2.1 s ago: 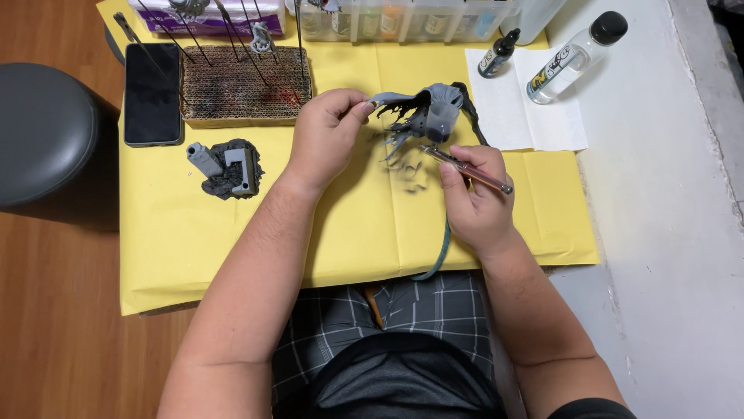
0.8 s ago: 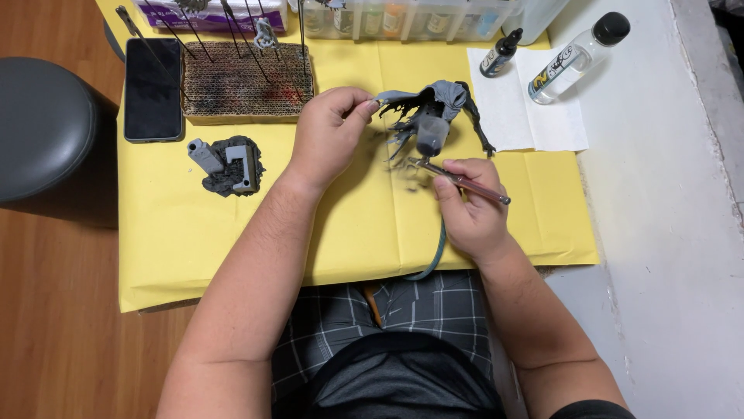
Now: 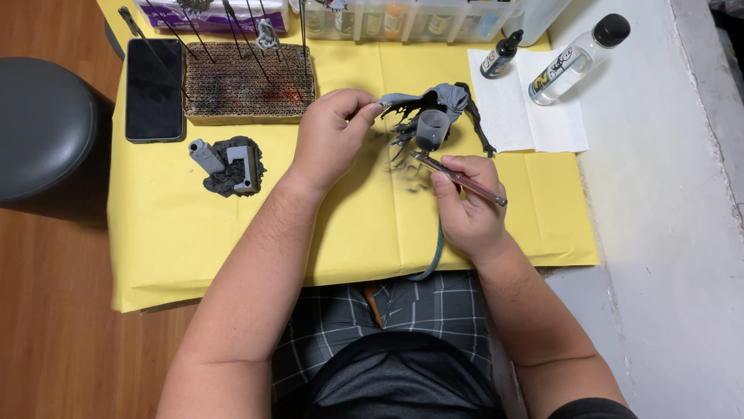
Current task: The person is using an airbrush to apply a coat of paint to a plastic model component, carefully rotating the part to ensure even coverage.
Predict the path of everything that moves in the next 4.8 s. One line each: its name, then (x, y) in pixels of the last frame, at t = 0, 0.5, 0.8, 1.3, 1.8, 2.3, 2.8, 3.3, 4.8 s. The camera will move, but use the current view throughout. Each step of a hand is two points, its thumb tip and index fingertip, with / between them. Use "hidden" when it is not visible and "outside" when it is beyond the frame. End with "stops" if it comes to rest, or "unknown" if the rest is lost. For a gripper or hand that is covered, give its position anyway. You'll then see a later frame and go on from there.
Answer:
airbrush with red handle and paint cup: (449, 173) (461, 163) (446, 169) (454, 168) (463, 175) (447, 184) (459, 175) (454, 181) (474, 152)
left hand: (375, 105)/(378, 110) (375, 106)/(379, 110) (376, 108)/(381, 112) (375, 107)/(380, 111) (361, 106)/(364, 117) stops
right hand: (443, 169)/(446, 161) (453, 160)/(456, 151) (438, 165)/(443, 155) (446, 166)/(450, 156) (457, 172)/(460, 154) (438, 181)/(443, 170) (452, 174)/(456, 165) (447, 179)/(451, 170) (469, 151)/(475, 140)

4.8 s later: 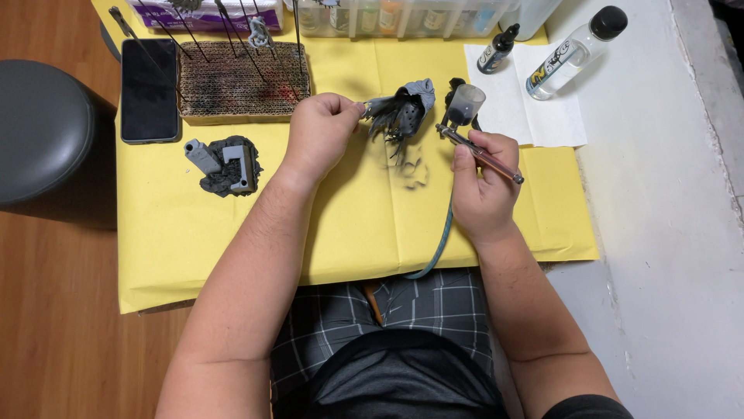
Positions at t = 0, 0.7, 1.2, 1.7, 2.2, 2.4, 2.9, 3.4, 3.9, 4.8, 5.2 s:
gray and black tattered cloak model part: (405, 113) (409, 120) (404, 126) (407, 135) (400, 153) (412, 152) (413, 150) (412, 137) (409, 132) (385, 137) (384, 140)
airbrush with red handle and paint cup: (472, 148) (481, 135) (465, 134) (476, 135) (501, 139) (505, 137) (505, 142) (506, 141) (507, 141) (438, 163) (453, 156)
left hand: (357, 106)/(360, 118) (366, 114)/(369, 122) (369, 115)/(371, 123) (360, 114)/(368, 116) (371, 92)/(392, 105) (401, 88)/(414, 86) (439, 187)/(392, 187) (407, 174)/(377, 153) (395, 167)/(378, 137) (367, 167)/(361, 141) (360, 171)/(356, 150)
right hand: (467, 146)/(472, 136) (476, 132)/(482, 112) (460, 132)/(465, 118) (468, 133)/(470, 113) (494, 138)/(497, 120) (500, 138)/(506, 120) (497, 140)/(503, 120) (499, 140)/(503, 121) (499, 141)/(504, 121) (433, 159)/(430, 142) (448, 153)/(446, 136)

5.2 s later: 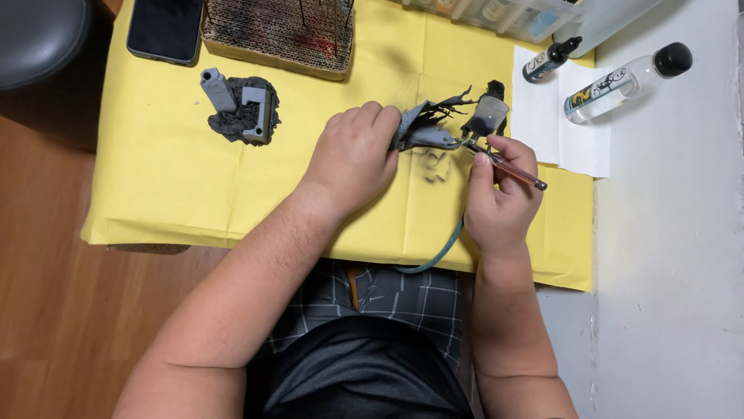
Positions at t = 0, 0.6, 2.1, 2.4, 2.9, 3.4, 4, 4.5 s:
airbrush with red handle and paint cup: (494, 159) (475, 166) (500, 163) (497, 167) (493, 167) (493, 169) (496, 171) (501, 172)
right hand: (489, 155)/(493, 137) (468, 158)/(474, 147) (492, 159)/(501, 150) (489, 161)/(498, 152) (484, 162)/(492, 153) (486, 163)/(494, 155) (488, 167)/(497, 158) (495, 169)/(504, 160)

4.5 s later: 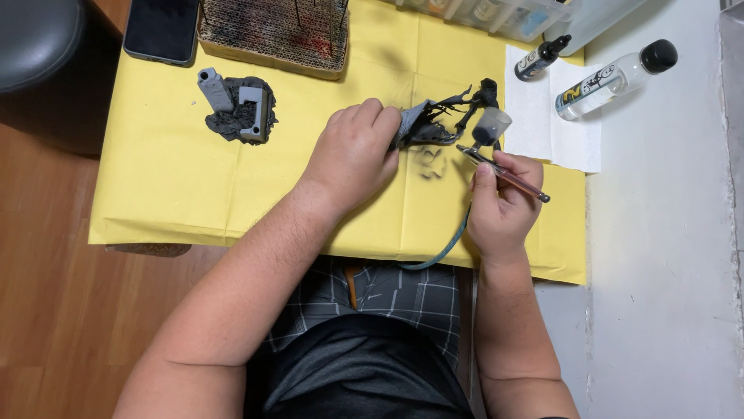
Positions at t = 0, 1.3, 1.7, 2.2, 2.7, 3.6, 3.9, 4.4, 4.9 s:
gray and black tattered cloak model part: (421, 125) (415, 122) (413, 118) (405, 111) stops
airbrush with red handle and paint cup: (495, 168) (483, 146) (501, 159) (520, 153) (496, 161) (492, 165) (505, 161) (479, 168) (513, 157)
left hand: (389, 150)/(387, 132) (398, 151)/(389, 119) (399, 145)/(386, 118) (394, 140)/(378, 113) (397, 139)/(379, 116) (393, 140)/(380, 123) stops
right hand: (489, 165)/(497, 156) (471, 144)/(475, 130) (492, 154)/(503, 133) (515, 148)/(522, 136) (490, 158)/(498, 147) (485, 161)/(495, 151) (501, 160)/(510, 151) (470, 163)/(478, 154) (508, 154)/(517, 146)

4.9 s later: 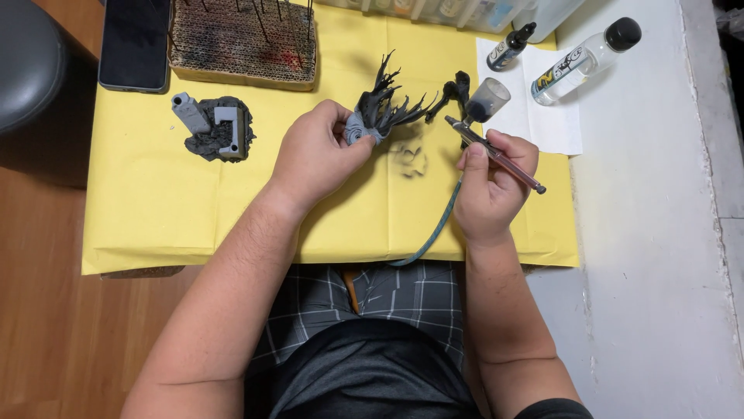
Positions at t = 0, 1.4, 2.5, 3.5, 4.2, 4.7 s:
gray and black tattered cloak model part: (375, 114) (382, 107) (374, 119) (385, 139) stops
airbrush with red handle and paint cup: (487, 148) (497, 136) (492, 163) (487, 167) (464, 167) (471, 169)
left hand: (368, 144)/(354, 130) (368, 141)/(355, 111) (356, 143)/(349, 105) (342, 136)/(366, 114) (333, 133)/(362, 119) (331, 135)/(361, 119)
right hand: (481, 146)/(489, 137) (492, 133)/(499, 121) (486, 160)/(494, 142) (480, 162)/(483, 145) (460, 162)/(463, 153) (464, 165)/(466, 148)

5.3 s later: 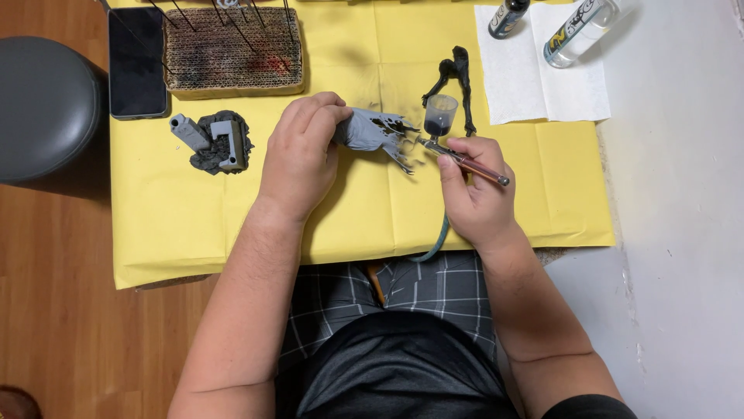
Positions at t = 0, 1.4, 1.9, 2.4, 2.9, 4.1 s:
gray and black tattered cloak model part: (372, 132) (369, 150) (370, 149) (373, 142) stops
airbrush with red handle and paint cup: (455, 157) (483, 155) (485, 152) (481, 153) stops
left hand: (322, 133)/(346, 114) (326, 159)/(343, 131) (347, 169)/(351, 124) (340, 155)/(349, 114) (339, 155)/(348, 116) (342, 147)/(346, 116)
right hand: (447, 151)/(451, 142) (475, 151)/(479, 132) (478, 149)/(482, 130) (473, 149)/(477, 131) (466, 145)/(470, 131) (470, 146)/(477, 131)

